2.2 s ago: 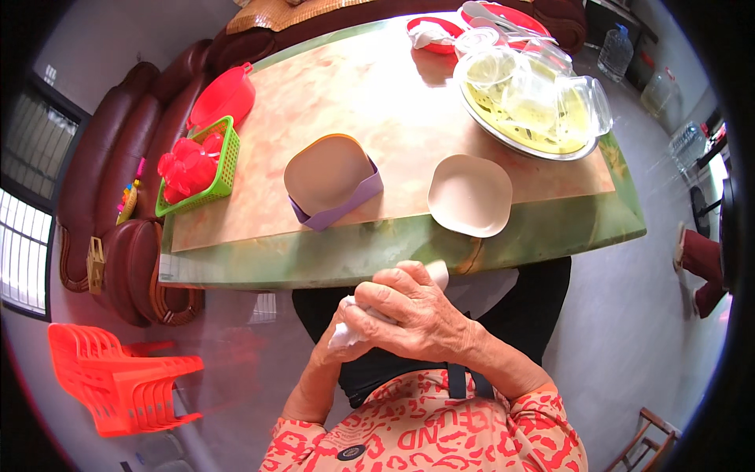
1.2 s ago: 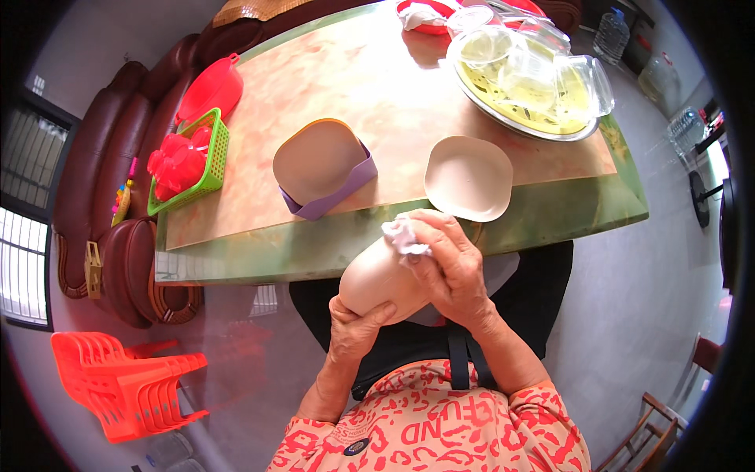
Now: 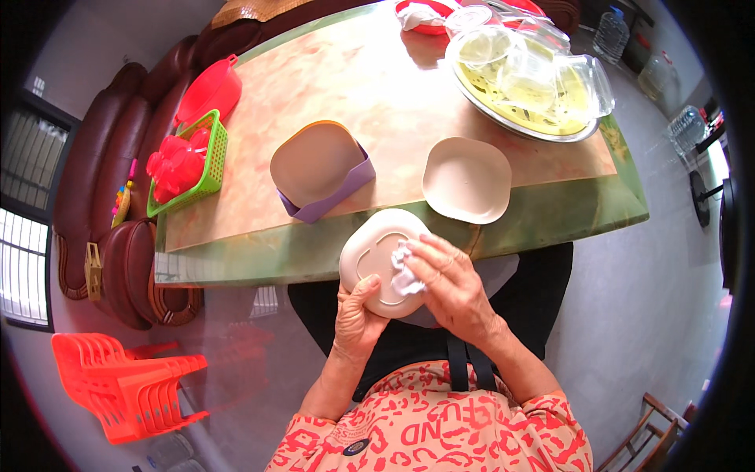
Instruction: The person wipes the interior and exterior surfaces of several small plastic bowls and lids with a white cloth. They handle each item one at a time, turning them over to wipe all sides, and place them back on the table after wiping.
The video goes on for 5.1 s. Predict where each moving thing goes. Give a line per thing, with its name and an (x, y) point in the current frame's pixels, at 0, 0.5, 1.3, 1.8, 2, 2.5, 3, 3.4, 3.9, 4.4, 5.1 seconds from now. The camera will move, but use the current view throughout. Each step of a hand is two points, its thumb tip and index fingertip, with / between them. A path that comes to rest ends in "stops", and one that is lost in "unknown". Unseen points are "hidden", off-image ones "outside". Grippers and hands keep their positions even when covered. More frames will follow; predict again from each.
beige square plastic dish: (388, 263) (382, 263) (391, 248) (399, 252) (395, 253) (398, 256) (396, 249) (411, 255) (406, 270) (403, 252) (398, 281)
white cloth: (406, 270) (403, 262) (345, 287) (358, 237) (356, 281) (350, 250) (391, 277) (345, 301) (408, 237) (462, 239) (412, 233)
left hand: (378, 280)/(370, 250) (375, 277)/(365, 248) (336, 253)/(363, 246) (347, 247)/(371, 231) (341, 251)/(368, 239) (345, 250)/(369, 235) (345, 243)/(376, 229) (381, 292)/(385, 260) (400, 302)/(405, 270) (440, 308)/(436, 277) (375, 286)/(378, 258)
right hand: (424, 282)/(411, 257) (419, 282)/(409, 252) (365, 292)/(351, 270) (379, 246)/(368, 225) (378, 290)/(358, 267) (371, 257)/(361, 237) (412, 292)/(399, 264) (375, 312)/(357, 288) (426, 268)/(417, 239) (445, 253)/(452, 221) (417, 250)/(424, 216)

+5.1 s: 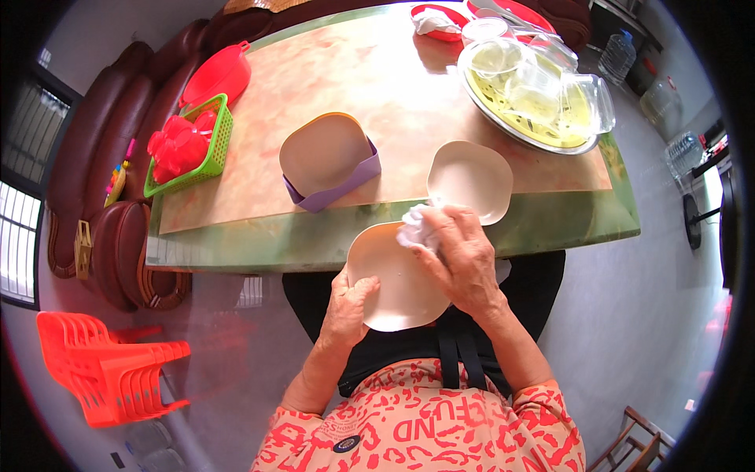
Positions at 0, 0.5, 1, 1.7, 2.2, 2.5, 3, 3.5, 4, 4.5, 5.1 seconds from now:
beige square plastic dish: (398, 276) (385, 263) (397, 273) (407, 270) (414, 269) (394, 263) (403, 267) (398, 261) (405, 267) (393, 255) (393, 260)
white cloth: (416, 229) (427, 271) (420, 224) (395, 233) (365, 240) (396, 239) (402, 307) (407, 278) (388, 260) (448, 246) (459, 252)
left hand: (375, 280)/(378, 253) (369, 272)/(363, 247) (377, 274)/(371, 244) (347, 262)/(383, 243) (343, 257)/(375, 239) (349, 259)/(371, 240) (349, 253)/(374, 242) (358, 259)/(368, 242) (355, 259)/(372, 243) (359, 255)/(356, 234) (350, 264)/(338, 248)
right hand: (420, 246)/(429, 213) (432, 267)/(439, 246) (423, 254)/(438, 216) (396, 259)/(396, 227) (376, 267)/(373, 241) (399, 268)/(397, 240) (417, 321)/(403, 304) (409, 302)/(411, 274) (399, 288)/(388, 261) (452, 268)/(452, 245) (441, 248)/(444, 238)

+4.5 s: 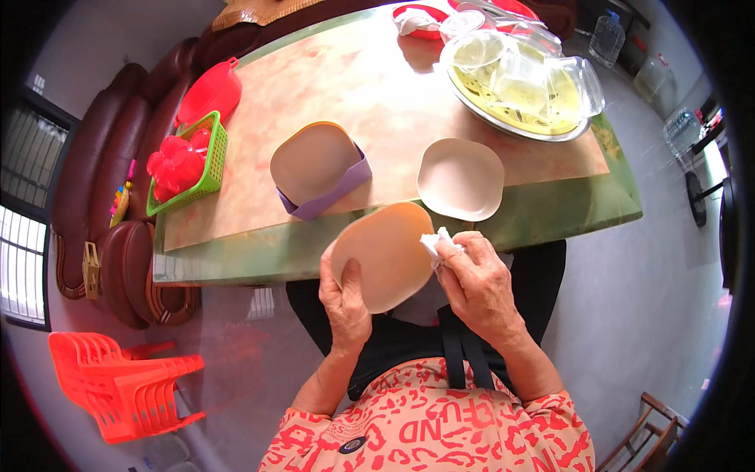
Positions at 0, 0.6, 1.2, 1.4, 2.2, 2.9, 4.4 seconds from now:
beige square plastic dish: (383, 257) (385, 262) (308, 157) (313, 163) stops
beige square plastic dish: (460, 179) (460, 179) (460, 179) (460, 179) (460, 179) (447, 179) (415, 223)
white cloth: (439, 244) (451, 249) (437, 235) (452, 240) (482, 268) (503, 274) (433, 204)
left hand: (351, 260)/(347, 239) (341, 269)/(327, 254) (271, 183)/(263, 171) (277, 184)/(270, 173) (386, 204)/(376, 193) (402, 176)/(397, 182) (382, 223)/(386, 214)
right hand: (445, 266)/(442, 243) (432, 247)/(434, 237) (427, 241)/(431, 223) (444, 248)/(447, 229) (472, 268)/(480, 252) (493, 269)/(503, 256) (436, 225)/(434, 197)

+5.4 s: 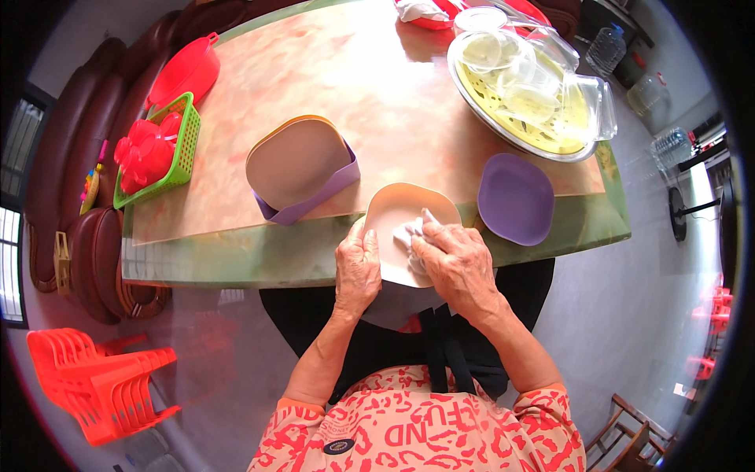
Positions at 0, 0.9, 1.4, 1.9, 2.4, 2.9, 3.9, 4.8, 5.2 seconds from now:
beige square plastic dish: (410, 234) (408, 235) (410, 235) (413, 235) (409, 234) (409, 235) (389, 241) stops
white cloth: (412, 238) (418, 205) (369, 231) (368, 196) (382, 187) (371, 208) (375, 268) (411, 276) (405, 214)
left hand: (372, 230)/(377, 218) (375, 229)/(381, 214) (355, 220)/(377, 222) (360, 220)/(377, 225) (365, 228)/(374, 223) (357, 227)/(370, 222) (357, 230)/(354, 212) (361, 232)/(360, 213) (364, 233)/(361, 212)
right hand: (424, 258)/(416, 241) (415, 218)/(421, 201) (383, 269)/(366, 242) (376, 229)/(371, 196) (387, 217)/(384, 187) (381, 244)/(371, 219) (394, 288)/(380, 277) (426, 286)/(422, 274) (413, 236)/(410, 213)

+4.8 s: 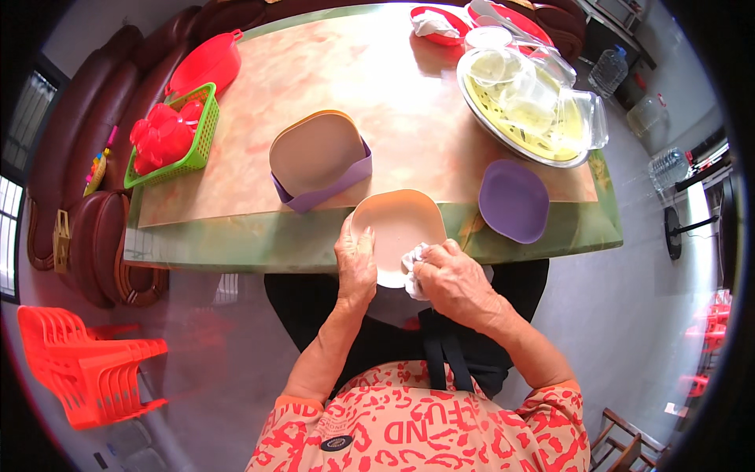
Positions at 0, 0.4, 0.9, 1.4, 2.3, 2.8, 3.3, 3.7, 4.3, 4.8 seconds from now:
white cloth: (414, 269) (411, 211) (403, 223) (385, 255) (348, 214) (428, 210) (358, 209) (391, 252) (420, 238) (412, 250)
left hand: (369, 226)/(368, 208) (371, 227)/(369, 208) (371, 230)/(369, 210) (348, 216)/(371, 213) (333, 220)/(368, 214) (369, 230)/(369, 214) (342, 219)/(367, 213) (373, 229)/(370, 208) stops
right hand: (427, 279)/(424, 268) (417, 232)/(415, 210) (408, 233)/(409, 211) (406, 278)/(388, 262) (362, 241)/(354, 217) (430, 225)/(433, 220) (364, 241)/(357, 222) (410, 270)/(406, 263) (422, 265)/(423, 254) (415, 277)/(411, 261)

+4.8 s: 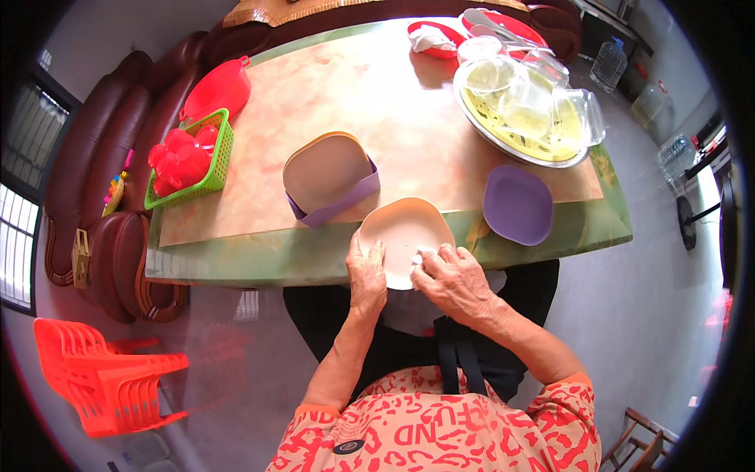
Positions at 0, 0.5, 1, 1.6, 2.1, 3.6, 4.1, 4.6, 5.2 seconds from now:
beige square plastic dish: (407, 242) (406, 247) (395, 237) (394, 245) (393, 267) (453, 281) (456, 284) (450, 280) (445, 283)
white cloth: (421, 258) (429, 241) (441, 214) (409, 212) (410, 242) (485, 249) (491, 255) (449, 275) (467, 253)
left hand: (380, 239)/(372, 221) (413, 303)/(413, 268) (407, 256)/(398, 233) (407, 274)/(399, 250) (408, 302)/(403, 282) (466, 319)/(461, 277) (463, 332)/(461, 288) (456, 326)/(458, 279) (459, 323)/(456, 273)
right hand: (425, 284)/(421, 269) (428, 290)/(428, 278) (440, 237)/(442, 213) (406, 215)/(411, 199) (410, 234)/(408, 215) (479, 270)/(485, 249) (492, 267)/(495, 245) (450, 293)/(457, 276) (469, 275)/(472, 259)

